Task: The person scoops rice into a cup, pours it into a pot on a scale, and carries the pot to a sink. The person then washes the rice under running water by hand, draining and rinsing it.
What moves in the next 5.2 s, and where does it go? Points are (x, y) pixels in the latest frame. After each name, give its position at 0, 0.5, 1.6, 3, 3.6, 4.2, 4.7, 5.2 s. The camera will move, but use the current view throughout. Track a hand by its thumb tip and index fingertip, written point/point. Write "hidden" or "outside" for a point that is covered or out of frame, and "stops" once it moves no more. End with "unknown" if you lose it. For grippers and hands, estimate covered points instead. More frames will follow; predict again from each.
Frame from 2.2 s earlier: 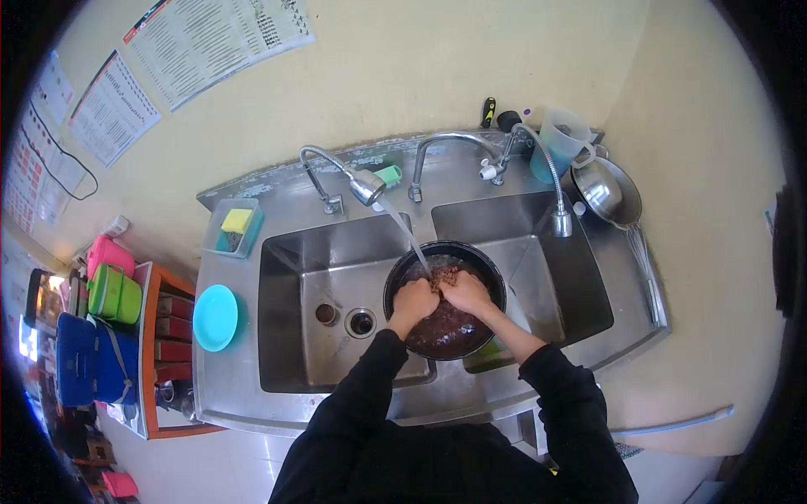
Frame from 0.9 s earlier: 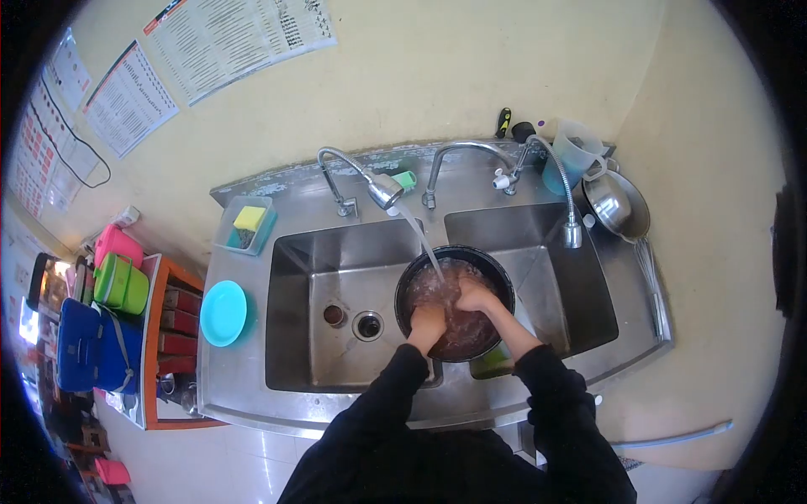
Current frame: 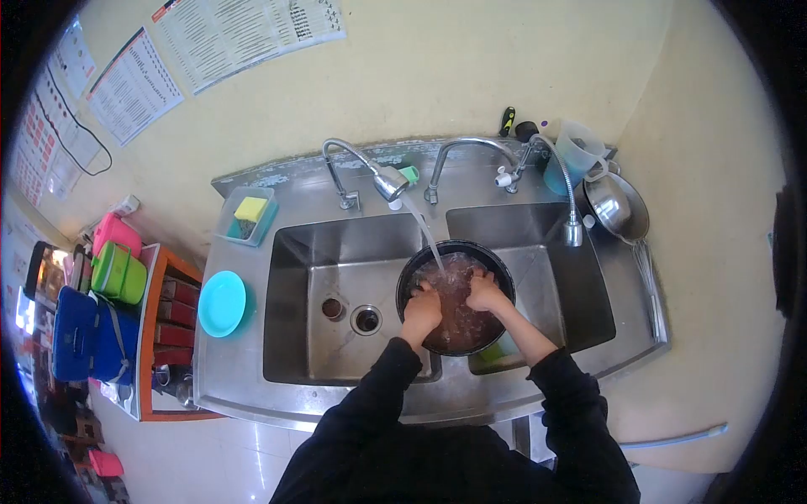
left hand: (435, 306)/(426, 291) (440, 288)/(434, 282) (430, 317)/(433, 296) (427, 298)/(445, 295) (430, 296)/(447, 287) (443, 298)/(465, 296) (442, 299)/(447, 291) (426, 296)/(432, 296)
right hand: (470, 296)/(473, 280) (447, 286)/(443, 284) (465, 310)/(464, 303) (462, 317)/(472, 292) (453, 287)/(456, 287) (458, 319)/(448, 306) (462, 289)/(454, 289) (458, 284)/(465, 285)

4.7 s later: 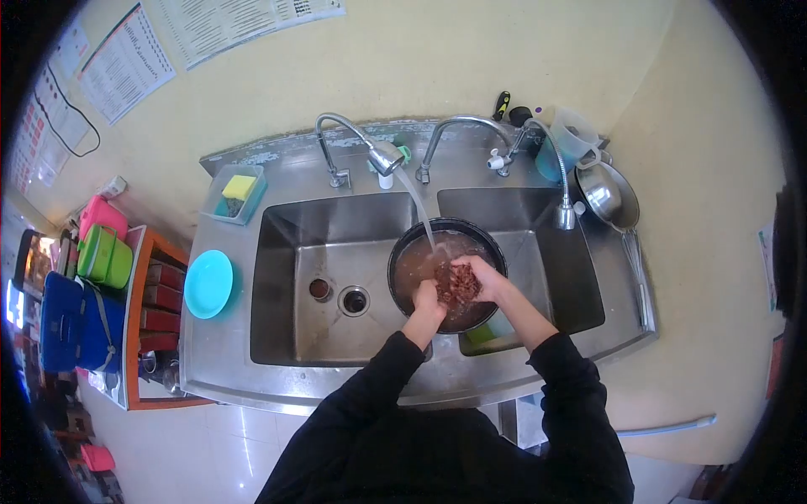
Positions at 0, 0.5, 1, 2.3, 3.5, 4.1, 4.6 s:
reddish-brown rice: (455, 285) (447, 286) (447, 286) (437, 273) (445, 281) stops
left hand: (433, 279)/(438, 271) (417, 275)/(423, 275) (429, 280)/(440, 273) (411, 253)/(428, 247) (414, 256)/(427, 248) (415, 264)/(412, 259) (429, 275)/(445, 268)
right hand: (454, 268)/(446, 267) (450, 263)/(457, 264) (462, 300)/(454, 283) (427, 267)/(424, 261) (432, 270)/(429, 254) (430, 264)/(440, 255) (449, 288)/(442, 271)

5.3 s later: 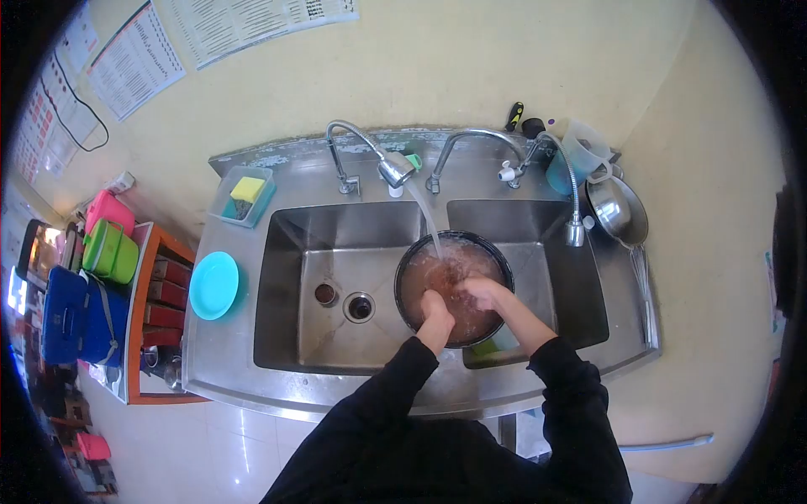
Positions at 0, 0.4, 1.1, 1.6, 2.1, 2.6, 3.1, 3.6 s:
left hand: (432, 289)/(437, 278) (429, 287)/(436, 283) (438, 293)/(458, 285) (432, 297)/(434, 289) (430, 293)/(413, 291) (419, 263)/(436, 255) (437, 261)/(436, 255) (429, 267)/(434, 264)
right hand: (455, 283)/(451, 285) (453, 274)/(458, 274) (466, 314)/(454, 298) (458, 277)/(463, 282) (448, 313)/(448, 302) (440, 273)/(441, 258) (439, 303)/(441, 290) (467, 286)/(458, 280)

